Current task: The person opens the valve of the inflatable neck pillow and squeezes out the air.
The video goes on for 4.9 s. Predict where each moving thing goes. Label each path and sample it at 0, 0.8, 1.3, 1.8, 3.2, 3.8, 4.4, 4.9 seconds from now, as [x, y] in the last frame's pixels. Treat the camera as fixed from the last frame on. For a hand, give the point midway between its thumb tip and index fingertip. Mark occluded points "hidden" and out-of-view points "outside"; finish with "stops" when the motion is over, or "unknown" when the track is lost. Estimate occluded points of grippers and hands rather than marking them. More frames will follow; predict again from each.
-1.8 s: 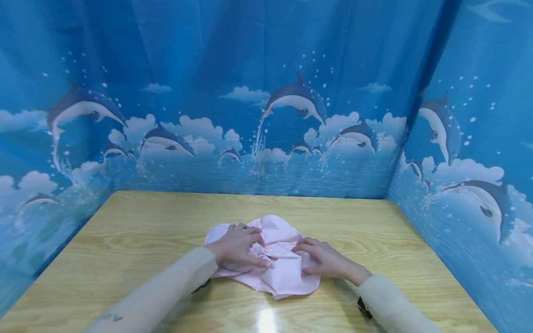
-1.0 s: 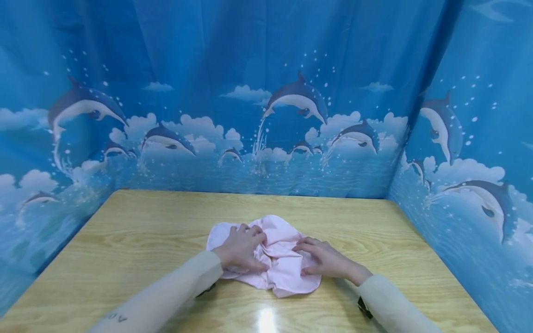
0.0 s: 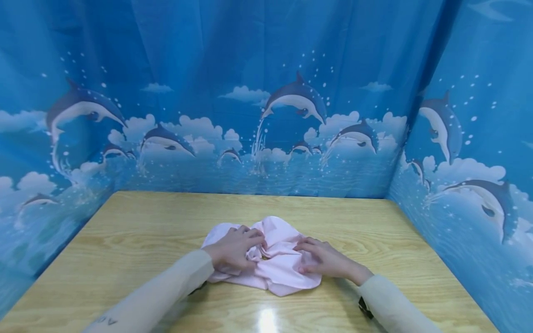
left hand: [262, 258] [264, 261] [270, 247] [270, 251] [273, 256] [271, 256] [272, 255] [272, 262]

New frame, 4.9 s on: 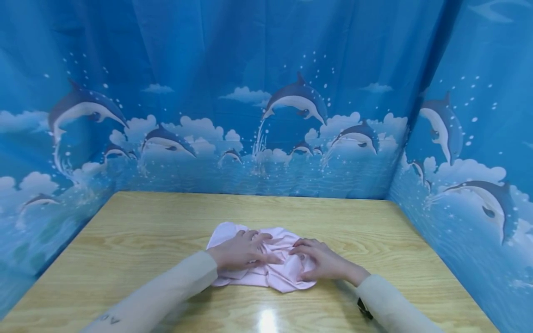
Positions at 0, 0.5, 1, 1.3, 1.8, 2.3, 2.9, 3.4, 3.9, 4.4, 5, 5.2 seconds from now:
left hand: [273, 262] [272, 263] [274, 260] [273, 262] [270, 261] [274, 268] [274, 264] [271, 262] [267, 264] [262, 259] [256, 259] [258, 259]

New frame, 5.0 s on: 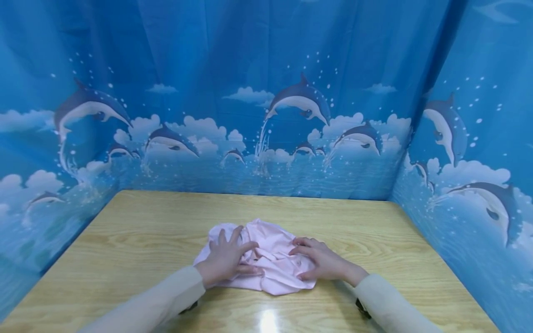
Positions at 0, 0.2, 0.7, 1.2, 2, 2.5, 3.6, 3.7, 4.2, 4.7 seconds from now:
left hand: [258, 258] [260, 259] [262, 260] [265, 257] [274, 260] stops

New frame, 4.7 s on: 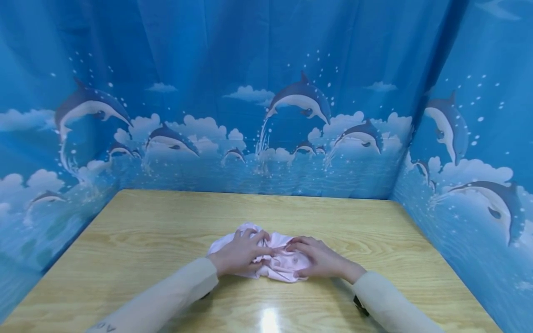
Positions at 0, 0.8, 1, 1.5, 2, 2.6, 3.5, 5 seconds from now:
right hand: [289, 263] [287, 260] [287, 259] [289, 260] [289, 259] [290, 257] [292, 254] [291, 251]

